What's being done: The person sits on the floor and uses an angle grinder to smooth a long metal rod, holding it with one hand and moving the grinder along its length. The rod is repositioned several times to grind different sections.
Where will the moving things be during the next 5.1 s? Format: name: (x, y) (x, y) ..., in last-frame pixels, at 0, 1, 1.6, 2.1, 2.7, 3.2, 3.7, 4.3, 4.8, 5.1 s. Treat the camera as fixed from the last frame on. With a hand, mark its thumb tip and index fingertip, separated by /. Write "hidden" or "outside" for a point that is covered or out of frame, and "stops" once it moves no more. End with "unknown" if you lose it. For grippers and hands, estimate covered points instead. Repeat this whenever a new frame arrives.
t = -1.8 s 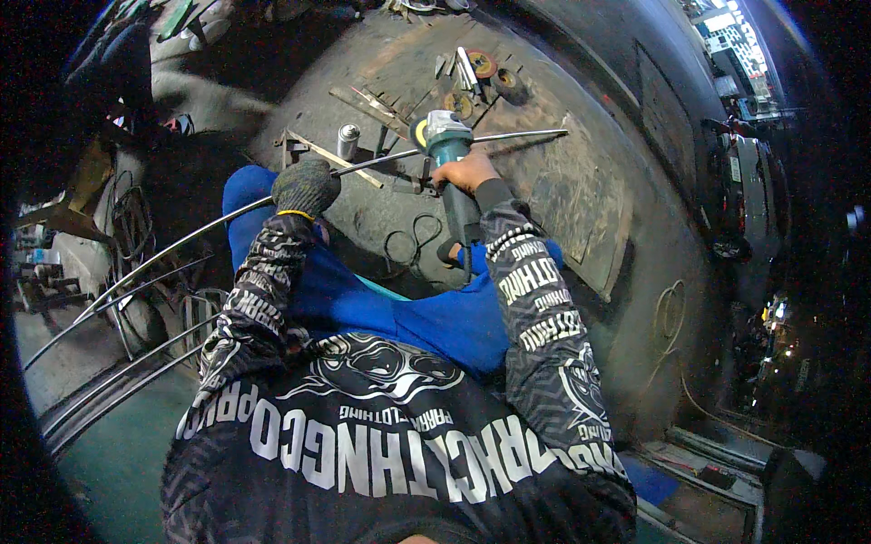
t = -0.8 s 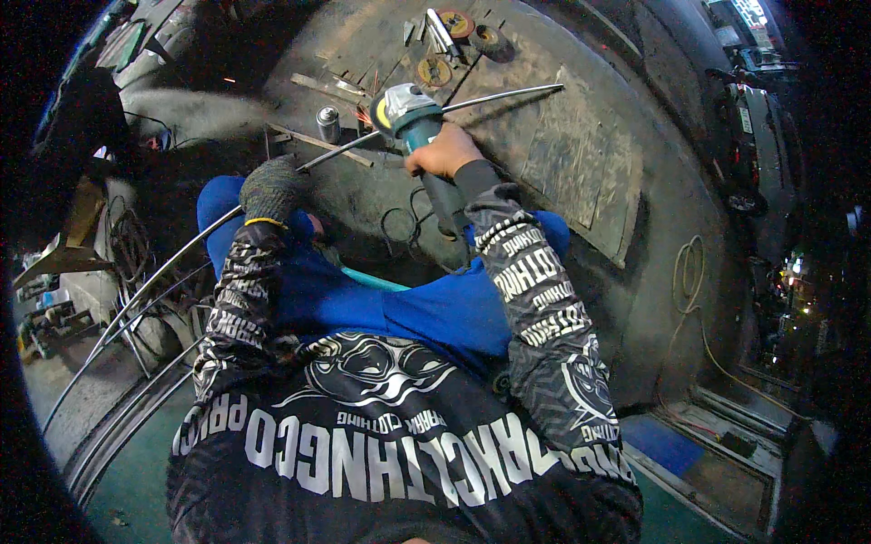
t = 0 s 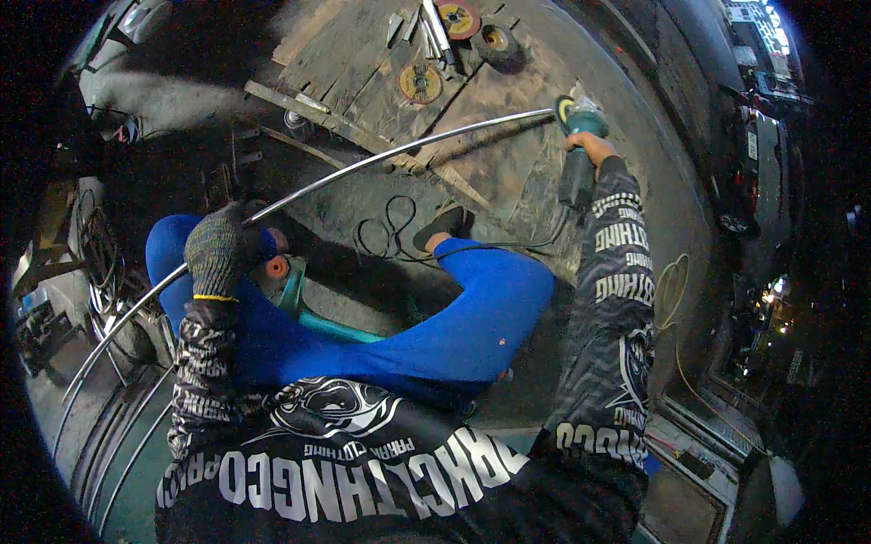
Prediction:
teal angle grinder: (582, 131) (559, 130) (425, 140) (427, 146) (559, 127) (601, 133) (552, 132) (413, 127) (422, 130) (391, 137)
long curved metal rod: (261, 215) (285, 202) (301, 168) (294, 172) (276, 200) (272, 231) (301, 184) (301, 153) stops
left hand: (251, 224)/(241, 210) (272, 214)/(264, 206) (285, 179)/(279, 182) (280, 183)/(273, 182) (271, 221)/(260, 201) (274, 247)/(255, 226) (288, 192)/(284, 186) (284, 163)/(272, 165) (284, 158)/(275, 162) (277, 159)/(279, 154)
right hand: (567, 144)/(571, 146) (543, 147)/(553, 150) (407, 177)/(437, 152) (409, 184)/(443, 158) (538, 151)/(553, 152) (589, 139)/(589, 143) (537, 153)/(542, 149) (393, 159)/(428, 140) (399, 162)/(434, 149) (374, 172)/(409, 152)

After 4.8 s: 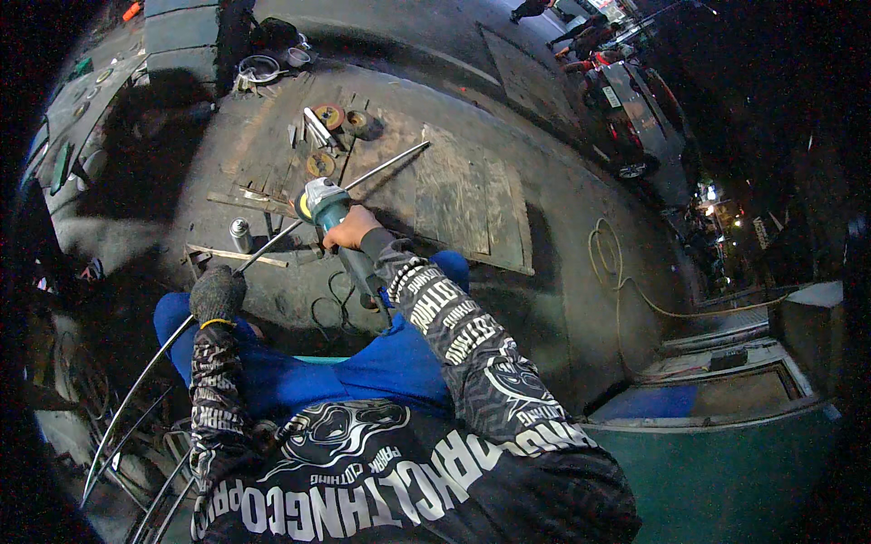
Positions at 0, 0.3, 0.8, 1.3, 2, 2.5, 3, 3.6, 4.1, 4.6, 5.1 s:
teal angle grinder: (333, 218) (312, 231) (367, 199) (438, 169) (441, 161) (370, 189) (306, 239) (421, 178) (464, 152) (453, 158) (405, 178)
long curved metal rod: (246, 264) (246, 269) (237, 285) (233, 315) (226, 316) (230, 291) (236, 281) (236, 308) (227, 335) (229, 325) (242, 295)
left hand: (234, 275)/(227, 282) (228, 276)/(228, 273) (229, 295)/(220, 299) (227, 323)/(215, 319) (221, 324)/(211, 324) (220, 306)/(212, 302) (229, 292)/(222, 291) (230, 319)/(220, 316) (220, 338)/(210, 334) (227, 333)/(217, 331) (234, 306)/(225, 307)
right hand: (325, 248)/(348, 231) (308, 263)/(330, 240) (360, 227)/(381, 216) (424, 190)/(425, 189) (423, 182)/(428, 179) (360, 218)/(377, 209) (311, 269)/(328, 250) (411, 204)/(415, 195) (453, 162)/(452, 167) (444, 173)/(443, 177) (394, 201)/(410, 196)

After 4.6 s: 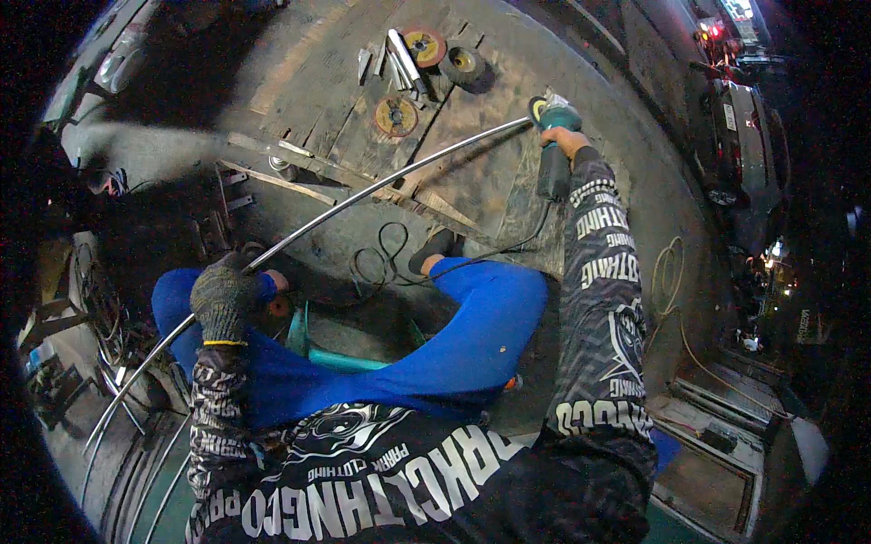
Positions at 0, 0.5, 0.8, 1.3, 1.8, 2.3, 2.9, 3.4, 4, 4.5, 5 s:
teal angle grinder: (558, 126) (499, 136) (435, 147) (353, 178) (451, 157) (557, 134) (556, 130) (483, 141) (367, 165) (364, 184) (496, 155)
long curved metal rod: (257, 262) (278, 230) (284, 210) (289, 201) (276, 218) (262, 258) (262, 263) (281, 221) (285, 199) (283, 201) (281, 230)
left hand: (253, 273)/(243, 267) (266, 241)/(257, 238) (267, 220)/(263, 221) (274, 213)/(266, 213) (264, 233)/(257, 220) (253, 264)/(242, 261) (256, 273)/(244, 268) (271, 234)/(261, 235) (272, 211)/(262, 211) (271, 215)/(262, 214) (270, 244)/(262, 241)
right hand: (543, 139)/(540, 142) (479, 159)/(498, 156) (418, 180)/(449, 167) (349, 219)/(380, 190) (440, 187)/(468, 173) (541, 150)/(535, 151) (540, 145)/(543, 146) (467, 168)/(485, 161) (355, 211)/(388, 187) (358, 225)/(387, 191) (481, 182)/(501, 176)

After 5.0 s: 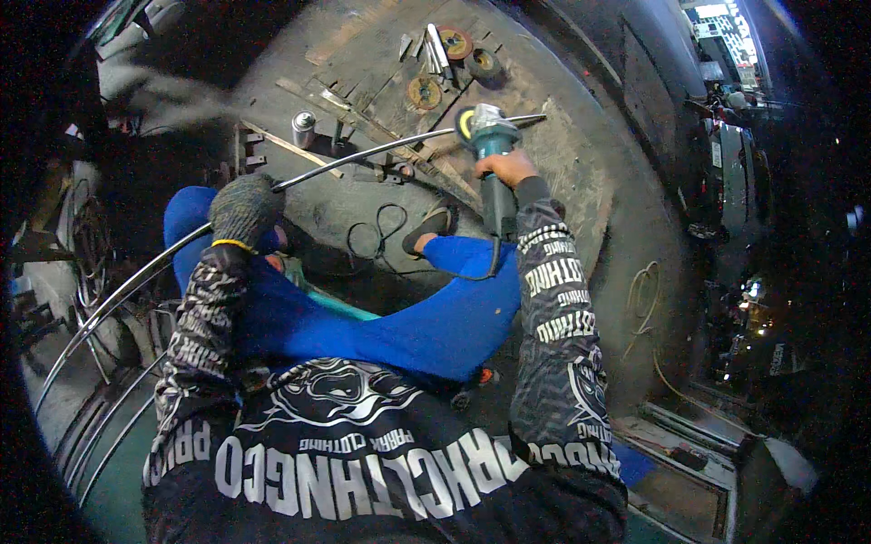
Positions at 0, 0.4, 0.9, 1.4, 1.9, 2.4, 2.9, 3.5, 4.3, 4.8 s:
teal angle grinder: (495, 148) (557, 146) (563, 143) (513, 142) (408, 148) (364, 152) (449, 150) (553, 143) (530, 133) (440, 137)
long curved metal rod: (286, 185) (272, 211) (261, 219) (283, 189) (295, 165) (296, 156) (287, 170) (267, 203) (266, 196) (290, 165)
left hand: (273, 196)/(264, 194) (272, 225)/(253, 215) (261, 229)/(243, 219) (268, 199)/(260, 200) (281, 172)/(271, 176) (280, 165)/(271, 168) (271, 178)/(266, 176) (264, 213)/(251, 205) (265, 210)/(248, 200) (278, 171)/(266, 173)
right hand: (479, 170)/(497, 169) (545, 157)/(549, 160) (551, 148)/(552, 153) (493, 157)/(501, 157) (391, 180)/(421, 164) (354, 187)/(383, 164) (431, 178)/(459, 164) (538, 152)/(536, 155) (512, 144)/(519, 147) (418, 165)/(447, 156)

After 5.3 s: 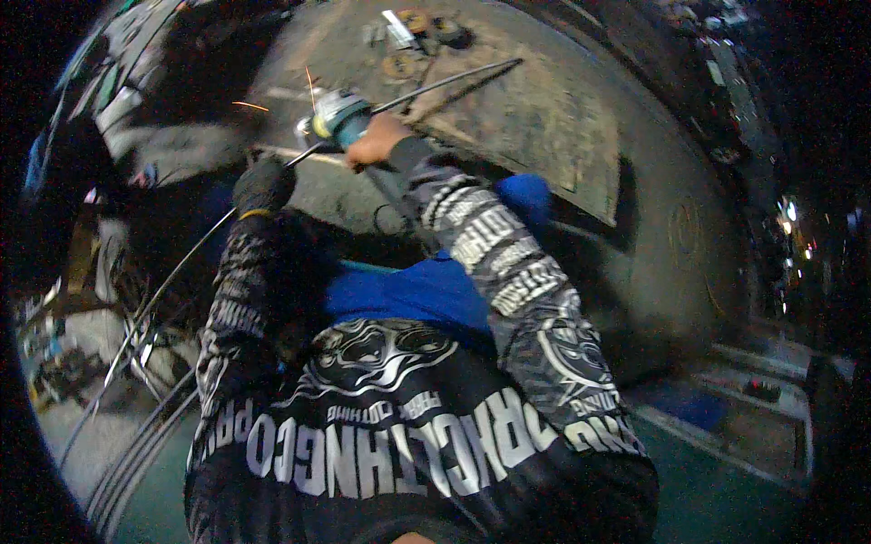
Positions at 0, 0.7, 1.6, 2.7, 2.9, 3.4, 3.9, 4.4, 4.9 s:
teal angle grinder: (354, 131) (471, 92) (538, 87) (391, 125) (374, 137) (416, 132) (509, 102) (549, 84) (526, 92)
long curved metal rod: (297, 159) (290, 188) (287, 219) (306, 166) (308, 169) (303, 179) (294, 210) (281, 222) (285, 219)
left hand: (289, 165)/(280, 171) (279, 199)/(269, 200) (272, 225)/(265, 226) (294, 177)/(283, 182) (298, 180)/(285, 181) (296, 186)/(283, 194) (295, 221)/(280, 214) (285, 226)/(268, 229) (279, 226)/(269, 225)
right hand: (353, 169)/(378, 146) (459, 117)/(475, 114) (524, 98)/(521, 101) (385, 154)/(411, 136) (370, 169)/(393, 145) (410, 162)/(434, 143) (499, 123)/(506, 116) (538, 95)/(544, 98) (516, 110)/(522, 109)

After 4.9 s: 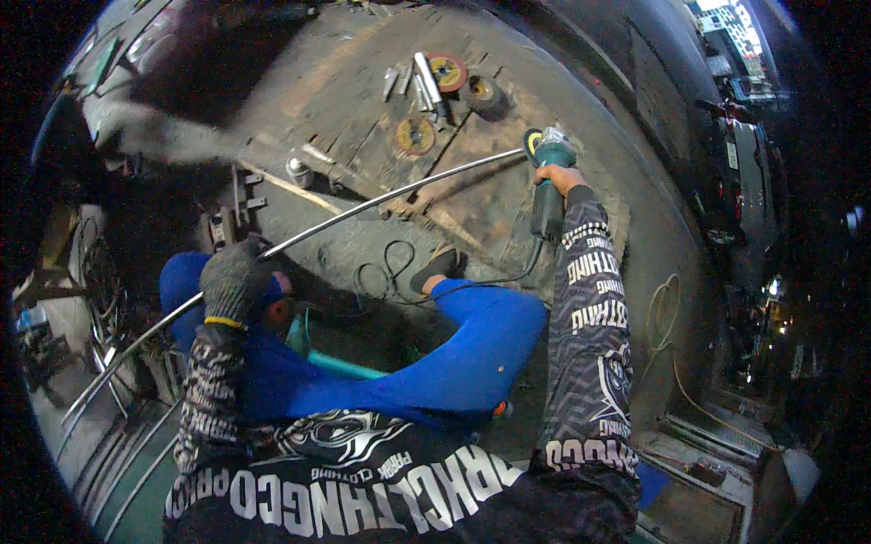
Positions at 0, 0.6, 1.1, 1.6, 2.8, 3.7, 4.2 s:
teal angle grinder: (553, 162) (455, 179) (368, 196) (413, 199) (587, 156) (458, 175) (375, 182)
long curved metal rod: (272, 253) (301, 214) (303, 204) (306, 205) (259, 276) (288, 219) (296, 200)
left hand: (265, 261)/(254, 255) (285, 222)/(277, 222) (293, 215)/(282, 213) (292, 213)/(282, 214) (246, 284)/(238, 283) (277, 233)/(268, 231) (283, 213)/(273, 213)
right hand: (537, 179)/(543, 178) (438, 206)/(462, 191) (356, 236)/(386, 208) (402, 234)/(428, 212) (573, 164)/(573, 168) (436, 201)/(467, 193) (361, 219)/(394, 202)

